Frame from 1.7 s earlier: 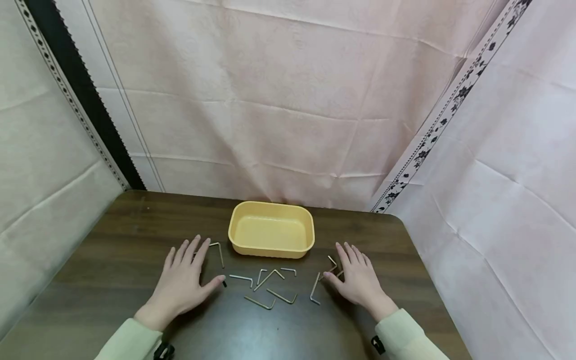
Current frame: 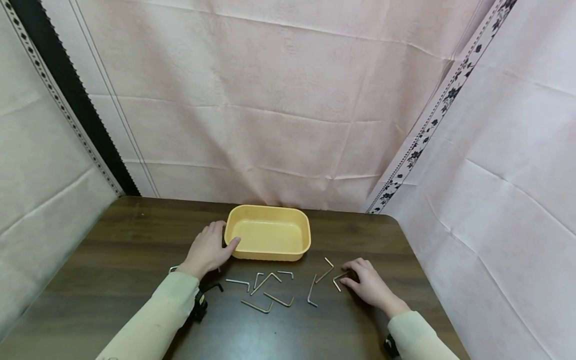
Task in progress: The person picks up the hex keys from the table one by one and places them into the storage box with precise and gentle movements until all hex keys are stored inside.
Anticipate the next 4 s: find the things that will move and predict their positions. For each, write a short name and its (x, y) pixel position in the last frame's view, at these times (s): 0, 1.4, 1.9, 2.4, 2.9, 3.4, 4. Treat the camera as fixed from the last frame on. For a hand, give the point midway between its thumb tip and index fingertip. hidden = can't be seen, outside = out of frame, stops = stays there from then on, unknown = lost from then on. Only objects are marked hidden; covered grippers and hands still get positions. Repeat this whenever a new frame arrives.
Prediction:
brass-colored hex key: (339, 277) (337, 245) (308, 233) (283, 233) (271, 235) (265, 239) (265, 245)
right hand: (340, 275) (344, 248) (316, 235) (292, 233) (278, 236) (271, 240) (270, 239)

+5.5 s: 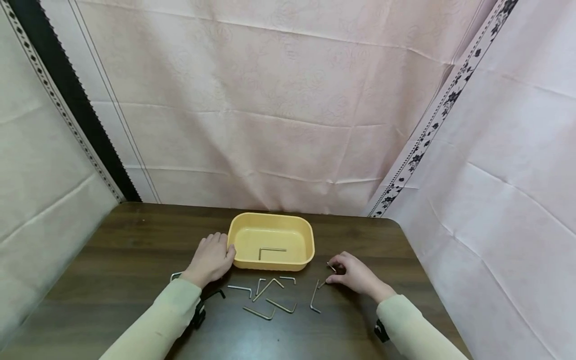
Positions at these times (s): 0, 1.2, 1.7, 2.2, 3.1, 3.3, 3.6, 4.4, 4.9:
brass-colored hex key: (330, 275) (328, 274) (328, 267) (333, 249) (295, 233) (285, 234) (275, 234) (271, 247) (274, 246)
right hand: (326, 273) (335, 277) (335, 271) (339, 256) (300, 236) (292, 237) (282, 236) (276, 243) (290, 242)

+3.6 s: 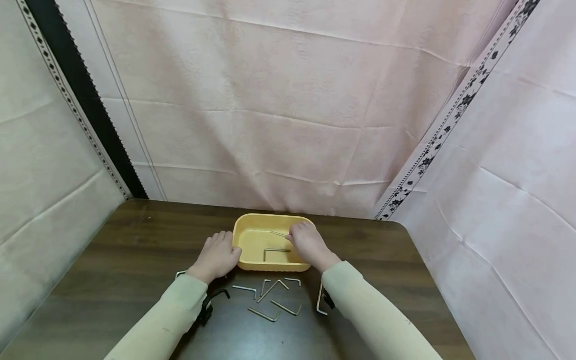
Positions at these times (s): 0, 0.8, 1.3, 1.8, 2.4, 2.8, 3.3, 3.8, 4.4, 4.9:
brass-colored hex key: (282, 235) (277, 248) stops
pale metallic hex key: (320, 298) (320, 298) (320, 298) (320, 298) (320, 298) (320, 300) (317, 301) (316, 299) (314, 290) (320, 271)
right hand: (288, 237) (282, 244) (296, 243) (312, 264) (316, 285) (313, 292) (319, 297) (323, 296) (321, 290) (327, 271)

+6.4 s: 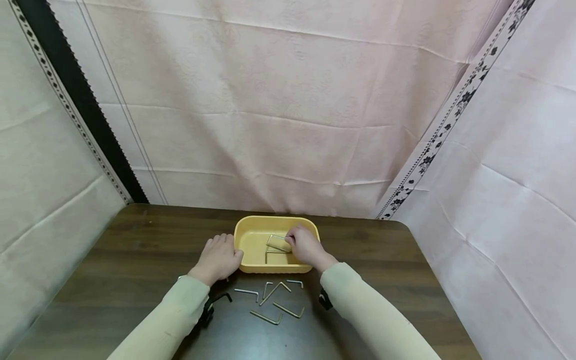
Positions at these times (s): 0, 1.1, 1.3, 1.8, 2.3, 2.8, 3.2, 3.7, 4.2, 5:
brass-colored hex key: (289, 311) (289, 311) (289, 311) (289, 311) (289, 311) (289, 311) (289, 311) (286, 307) (287, 307) (289, 281)
right hand: (285, 240) (283, 242) (284, 242) (290, 254) (290, 280) (289, 307) (289, 312) (292, 310) (293, 307) (295, 282)

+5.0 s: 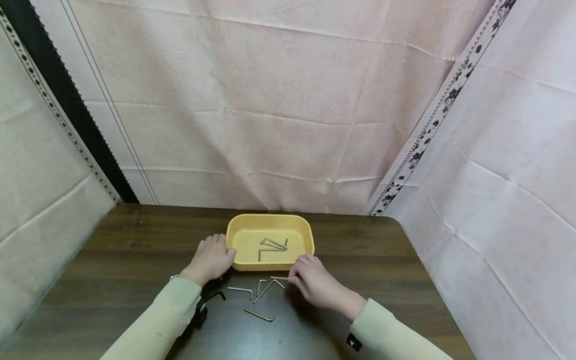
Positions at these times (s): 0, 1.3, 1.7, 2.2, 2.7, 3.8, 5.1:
brass-colored hex key: (282, 278) (277, 236) (274, 235) (275, 247) stops
right hand: (289, 279) (285, 237) (280, 237) (280, 238) (283, 250) (282, 283) (292, 283)

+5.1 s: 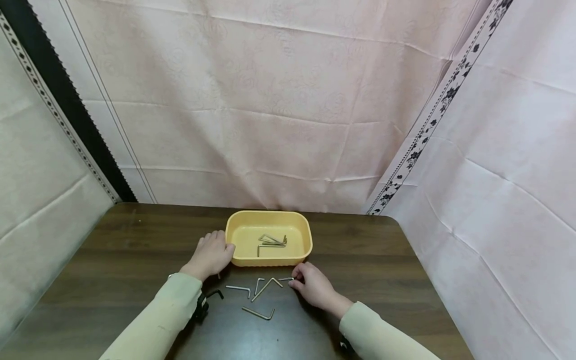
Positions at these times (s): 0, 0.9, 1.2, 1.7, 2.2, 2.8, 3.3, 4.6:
small silver hex key: (286, 279) (290, 285) (297, 277) (298, 242) (287, 225) (277, 227) (274, 232) (276, 240)
right hand: (290, 282) (295, 285) (301, 278) (302, 245) (291, 230) (280, 230) (279, 237) (283, 240)

